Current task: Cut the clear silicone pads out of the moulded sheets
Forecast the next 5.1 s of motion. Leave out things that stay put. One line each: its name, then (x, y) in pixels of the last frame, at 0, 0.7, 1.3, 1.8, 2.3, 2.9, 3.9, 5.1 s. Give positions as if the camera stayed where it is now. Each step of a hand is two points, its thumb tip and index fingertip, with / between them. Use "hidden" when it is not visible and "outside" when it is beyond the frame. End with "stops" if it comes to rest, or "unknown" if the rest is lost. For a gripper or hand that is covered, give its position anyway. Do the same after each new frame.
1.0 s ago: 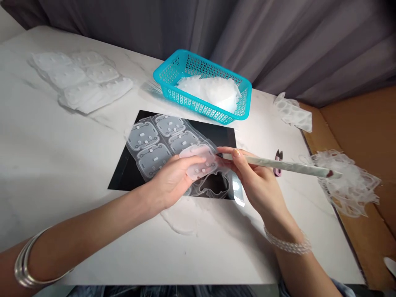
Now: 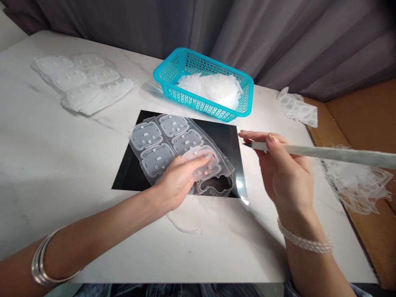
long craft knife with wrapped handle: (322, 153) (244, 133) (225, 138) (265, 129) (283, 142) (313, 140) (305, 138) (256, 149)
clear silicone pad: (202, 163) (204, 165) (203, 166) (210, 172) (220, 189) (223, 183) (222, 168) (215, 175)
left hand: (213, 156)/(212, 153) (219, 158)/(218, 157) (221, 162)/(219, 159) (217, 166)/(226, 157) (229, 185)/(229, 204) (213, 187)/(234, 177) (208, 175)/(223, 167) (207, 170)/(213, 152)
right hand: (258, 138)/(237, 139) (219, 154)/(219, 161) (222, 155)/(220, 158) (238, 148)/(233, 147) (229, 177)/(223, 177) (241, 166)/(232, 158) (241, 160)/(242, 165) (227, 167)/(228, 169)

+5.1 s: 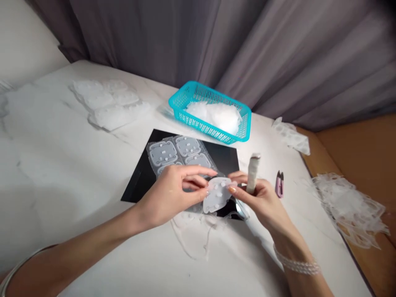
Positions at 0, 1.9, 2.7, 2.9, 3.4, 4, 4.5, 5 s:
long craft knife with wrapped handle: (253, 173) (197, 226) (286, 185) (253, 180) (245, 196) (246, 217) (226, 239) (220, 237)
clear moulded silicone sheet: (183, 163) (177, 170) (179, 187) (175, 176) (180, 172) stops
left hand: (211, 188)/(216, 172) (139, 141)/(136, 135) (170, 276)/(162, 290) (198, 214)/(201, 201) (197, 208)/(204, 189) (196, 209)/(203, 189) (197, 208)/(202, 186) (197, 207)/(201, 187)
right hand: (228, 187)/(228, 189) (213, 217)/(209, 207) (266, 183)/(244, 186) (231, 178)/(216, 181) (213, 185)/(209, 187) (214, 193)/(209, 195) (209, 201)/(201, 189) (208, 199)/(200, 186)

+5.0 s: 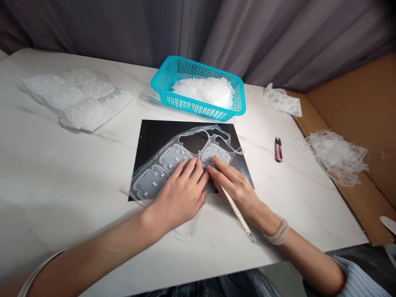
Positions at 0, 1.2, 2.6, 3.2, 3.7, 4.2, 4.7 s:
long craft knife with wrapped handle: (236, 210) hidden (288, 210) (297, 212) (268, 206) (269, 198) (262, 83)
clear silicone pad: (216, 155) (235, 162) (208, 181) (212, 184) (198, 174) (204, 170) (216, 72)
left hand: (208, 189)/(207, 170) (223, 150)/(233, 162) (222, 172)/(224, 164) (223, 177)/(229, 164) (201, 159)/(204, 154) (194, 153)/(198, 149) (170, 135)/(177, 131)

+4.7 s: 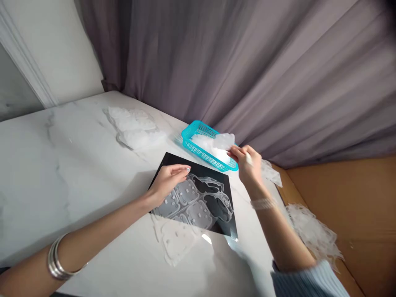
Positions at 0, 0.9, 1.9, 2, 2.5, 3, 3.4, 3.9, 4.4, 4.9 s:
long craft knife with wrapped handle: (248, 158) (239, 187) (207, 190) (206, 191) (203, 208) (188, 218) (215, 191) (255, 180) (274, 185) (260, 202)
clear silicone pad: (186, 191) (186, 191) (186, 191) (186, 191) (186, 191) (186, 191) (190, 177) (220, 183) (232, 180) (197, 193)
left hand: (189, 170)/(191, 168) (190, 172)/(191, 174) (168, 198)/(180, 191) (169, 197)/(180, 190) (168, 196)/(178, 192) (170, 198)/(178, 190) (170, 198)/(181, 187) (172, 196)/(184, 187) (176, 194)/(186, 188) (208, 191)/(208, 190)
right hand: (231, 147)/(242, 156) (236, 183)/(237, 184) (186, 184)/(180, 184) (185, 184)/(179, 184) (184, 190)/(176, 187) (182, 191)/(176, 182) (194, 180)/(188, 177) (237, 173)/(234, 173) (253, 175)/(248, 174) (231, 179)/(224, 185)

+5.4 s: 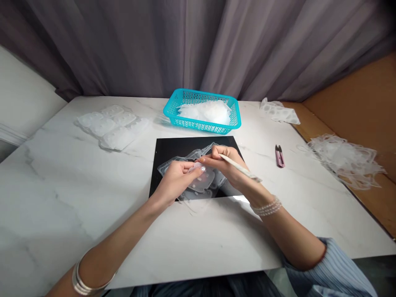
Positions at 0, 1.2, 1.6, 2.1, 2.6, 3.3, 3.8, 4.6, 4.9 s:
long craft knife with wrapped handle: (237, 166) (251, 176) (251, 175) (253, 173) (253, 165) (284, 172) (377, 172) (364, 170) (359, 162)
clear silicone pad: (202, 177) (190, 169) (192, 165) (195, 163) (194, 159) (271, 119) (333, 121) (321, 121) (313, 122)
left hand: (207, 167)/(208, 172) (186, 156)/(197, 153) (176, 151)/(194, 153) (188, 161)/(194, 155) (186, 160)/(191, 153) (239, 109)/(237, 116) (265, 130)/(254, 147) (258, 122)/(243, 142) (253, 122)/(244, 142)
right hand: (200, 157)/(222, 160) (206, 160)/(228, 165) (208, 158)/(229, 164) (210, 158)/(231, 163) (217, 151)/(233, 159) (264, 134)/(278, 153) (314, 134)/(326, 163) (311, 140)/(324, 169) (313, 138)/(320, 162)

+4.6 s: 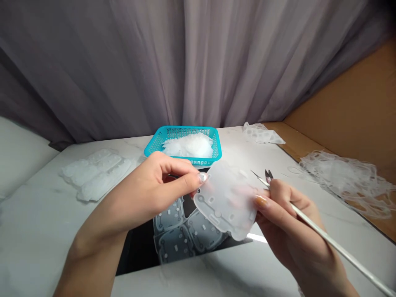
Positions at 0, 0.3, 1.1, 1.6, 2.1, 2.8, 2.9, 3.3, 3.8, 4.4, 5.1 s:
long craft knife with wrapped handle: (325, 237) (316, 226) (322, 241) (302, 253) (284, 256) (279, 229) (278, 216) (234, 206) (217, 233) (186, 160) (197, 184)
clear moulded silicone sheet: (187, 227) (187, 227) (187, 227) (187, 227) (187, 227) (187, 227) (187, 227) (187, 227) (185, 222) (160, 196) (159, 215)
clear silicone pad: (228, 199) (225, 197) (220, 192) (219, 186) (222, 179) (181, 150) (169, 142) hidden hidden hidden hidden
left hand: (203, 176)/(188, 203) (200, 175)/(192, 201) (205, 170)/(205, 192) (211, 172)/(218, 175) (200, 178)/(217, 177) (174, 143)/(175, 145) (163, 134)/(163, 135) (171, 150)/(173, 148) (180, 197)/(177, 196) (129, 194)/(129, 197) (197, 255)/(188, 223)
right hand: (258, 195)/(291, 225) (261, 192)/(282, 218) (247, 193)/(281, 218) (236, 202)/(272, 231) (243, 207)/(236, 228) (244, 180)/(262, 200) (247, 173)/(261, 192) (227, 189)/(240, 198) (220, 220)/(221, 222) (181, 171)/(188, 161) (179, 194)/(177, 200)

